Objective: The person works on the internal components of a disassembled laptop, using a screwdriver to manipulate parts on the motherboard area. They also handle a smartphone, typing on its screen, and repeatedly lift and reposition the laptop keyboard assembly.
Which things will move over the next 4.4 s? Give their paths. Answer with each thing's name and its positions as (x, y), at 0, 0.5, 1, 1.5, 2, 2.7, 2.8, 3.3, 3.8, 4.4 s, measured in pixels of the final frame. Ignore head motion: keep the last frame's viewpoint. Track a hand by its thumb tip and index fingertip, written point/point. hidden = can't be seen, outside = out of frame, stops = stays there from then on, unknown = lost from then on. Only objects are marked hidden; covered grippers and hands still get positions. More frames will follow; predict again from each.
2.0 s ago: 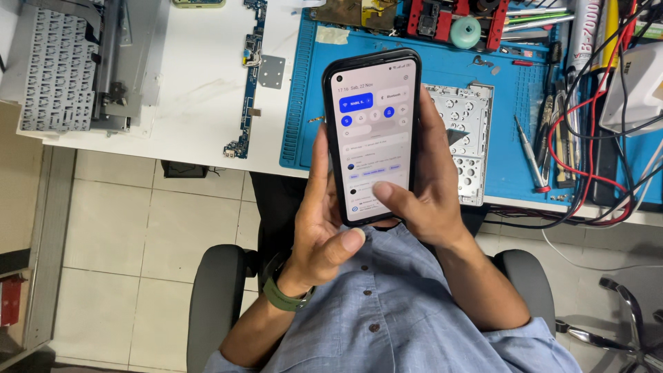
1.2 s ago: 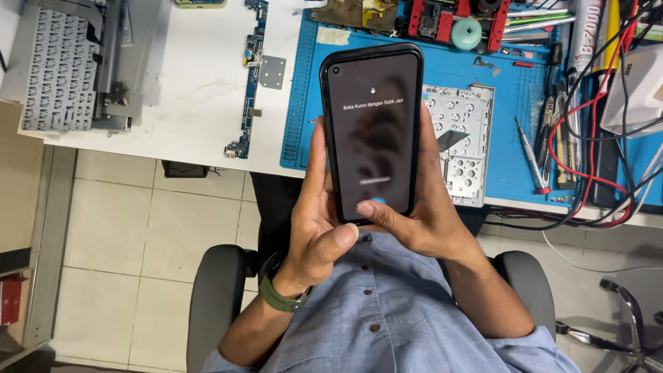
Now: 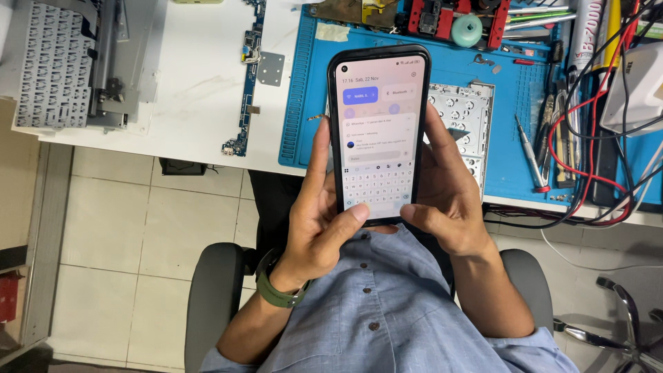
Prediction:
black smartphone: (377, 135) (380, 137) (385, 141) (387, 142) (389, 144) (390, 146) (390, 145) (391, 145) (399, 147) (396, 144)
left hand: (363, 212)/(319, 133) (361, 205)/(325, 133) (376, 223)/(326, 139) (378, 227)/(331, 141) (377, 230)/(331, 144) (379, 231)/(333, 144) (379, 231)/(334, 144) (379, 229)/(335, 142) (388, 231)/(344, 145) (382, 225)/(339, 143)
right hand: (406, 212)/(426, 112) (401, 211)/(431, 115) (432, 183)/(433, 119) (413, 169)/(429, 124) (426, 162)/(431, 129) (424, 170)/(432, 128) (424, 170)/(433, 128) (422, 169)/(431, 128) (418, 154)/(452, 95) (414, 171)/(448, 89)

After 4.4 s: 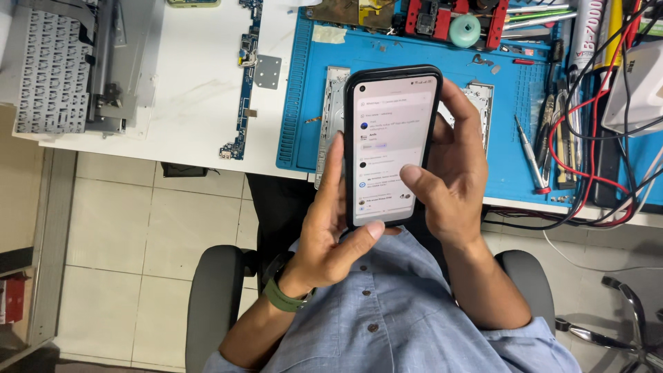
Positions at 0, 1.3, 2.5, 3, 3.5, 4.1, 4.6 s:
black smartphone: (391, 147) (381, 142) (374, 144) (375, 145) (378, 145) (379, 145) (373, 145)
left hand: (378, 229)/(334, 147) (367, 222)/(326, 142) (366, 227)/(317, 145) (369, 230)/(319, 145) (369, 235)/(322, 146) stops
right hand: (409, 175)/(443, 92) (393, 205)/(432, 115) (407, 194)/(423, 115) (404, 192)/(418, 114) (409, 179)/(423, 115) (384, 182)/(422, 115) (368, 214)/(422, 115)

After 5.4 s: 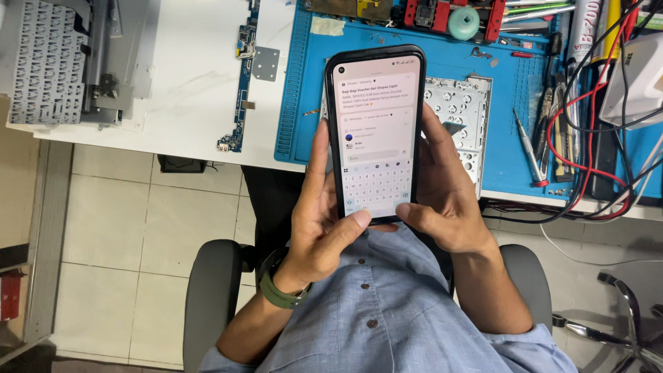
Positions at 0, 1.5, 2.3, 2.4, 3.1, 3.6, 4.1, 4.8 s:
right hand: (400, 211)/(422, 111) (388, 208)/(429, 116) (387, 209)/(428, 112) (389, 212)/(426, 114) (408, 185)/(428, 118) (406, 173)/(427, 115) (416, 153)/(425, 100) (408, 152)/(431, 99)

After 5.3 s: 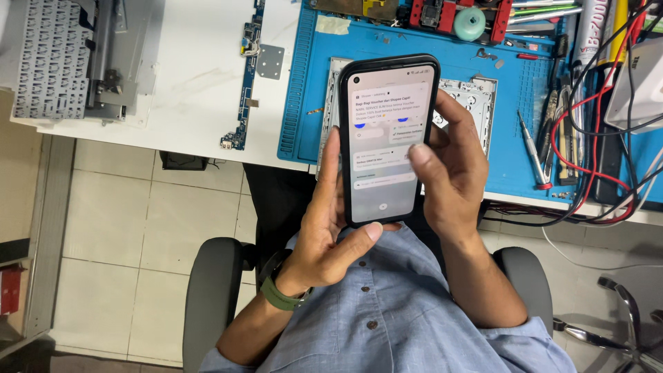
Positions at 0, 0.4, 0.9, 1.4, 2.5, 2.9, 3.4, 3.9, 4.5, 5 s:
black smartphone: (386, 141) (384, 142) (345, 139) (246, 139) (188, 94) (191, 99) stops
silver laptop keyboard assembly with touchpad: (478, 106) (478, 106) (478, 106) (478, 106) (478, 106) (478, 106) (478, 106) (442, 137) (544, 145) (618, 240)
left hand: (379, 231)/(330, 142) (377, 232)/(327, 143) (325, 209)/(295, 144) (221, 187)/(200, 146) (177, 126)/(161, 105) (371, 185)/(366, 149) (324, 196)/(304, 185) (331, 195)/(321, 172) (366, 192)/(360, 175) (401, 168)/(426, 163)
right hand: (421, 152)/(435, 100) (423, 155)/(430, 102) (387, 172)/(391, 112) (331, 217)/(328, 160) (472, 186)/(463, 173) (438, 187)/(446, 164) (489, 213)/(494, 213) (494, 214)/(481, 228) (539, 208)/(574, 186) (623, 186)/(631, 178)

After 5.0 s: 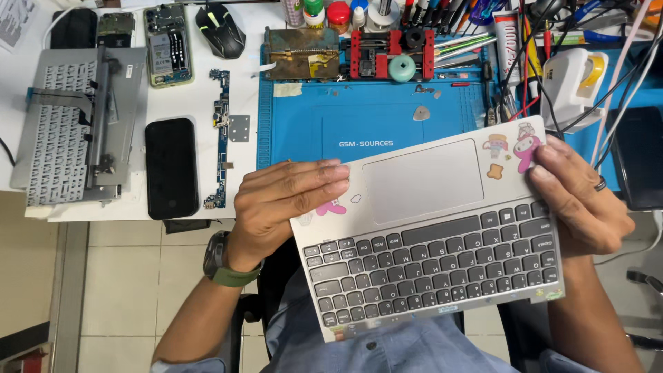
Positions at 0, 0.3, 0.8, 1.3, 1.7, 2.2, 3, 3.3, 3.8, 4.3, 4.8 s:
silver laptop keyboard assembly with touchpad: (427, 230) (424, 228) (413, 228) (396, 174) (365, 189) (363, 185) (355, 182) stops
silver screwdriver with red cap: (478, 162) (478, 162) (478, 162) (478, 162) (478, 162) (481, 160) (353, 184) (348, 183) (341, 183) (362, 182) (383, 181)
left hand: (325, 199)/(345, 192) (328, 192)/(344, 184) (302, 180)/(317, 173) (330, 241)/(334, 245) (323, 245)/(325, 260) (324, 239)/(328, 245) (340, 231)/(340, 219) stops
right hand: (532, 183)/(538, 175) (542, 189)/(541, 178) (545, 218)/(531, 216) (475, 205)/(500, 210) (439, 212)/(455, 222) (490, 183)/(504, 182) (367, 182)/(373, 183) (360, 181)/(372, 184) (347, 176)/(367, 181) (336, 180)/(343, 173) (337, 191)/(334, 182)

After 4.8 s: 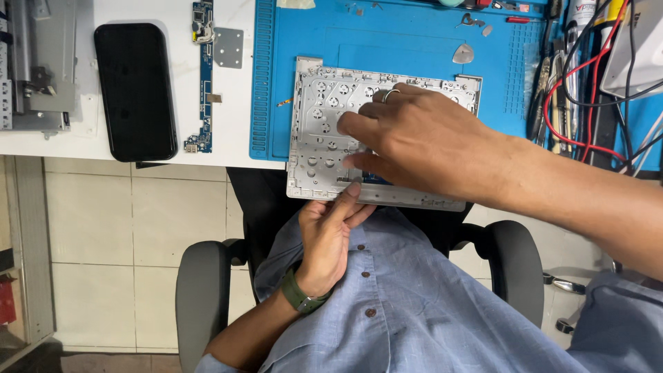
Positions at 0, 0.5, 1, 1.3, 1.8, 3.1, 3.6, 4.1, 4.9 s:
silver screwdriver with red cap: (427, 146) (456, 145) (457, 149) (457, 148) (438, 153) (428, 226) (422, 223) (418, 227) (505, 164)
left hand: (355, 195)/(353, 182) (393, 203)/(403, 204) (403, 201)/(407, 201) (399, 200)/(403, 203) (365, 186)/(357, 169) (351, 183)/(336, 175) (349, 180)/(337, 172) (363, 186)/(345, 175) (360, 193)/(336, 168)
right hand: (362, 152)/(359, 140) (471, 157)/(469, 148) (462, 153)/(458, 145) (459, 156)/(452, 135) (442, 163)/(445, 143) (412, 189)/(422, 191) (416, 184)/(425, 187) (418, 185)/(427, 188) (488, 175)/(567, 160)

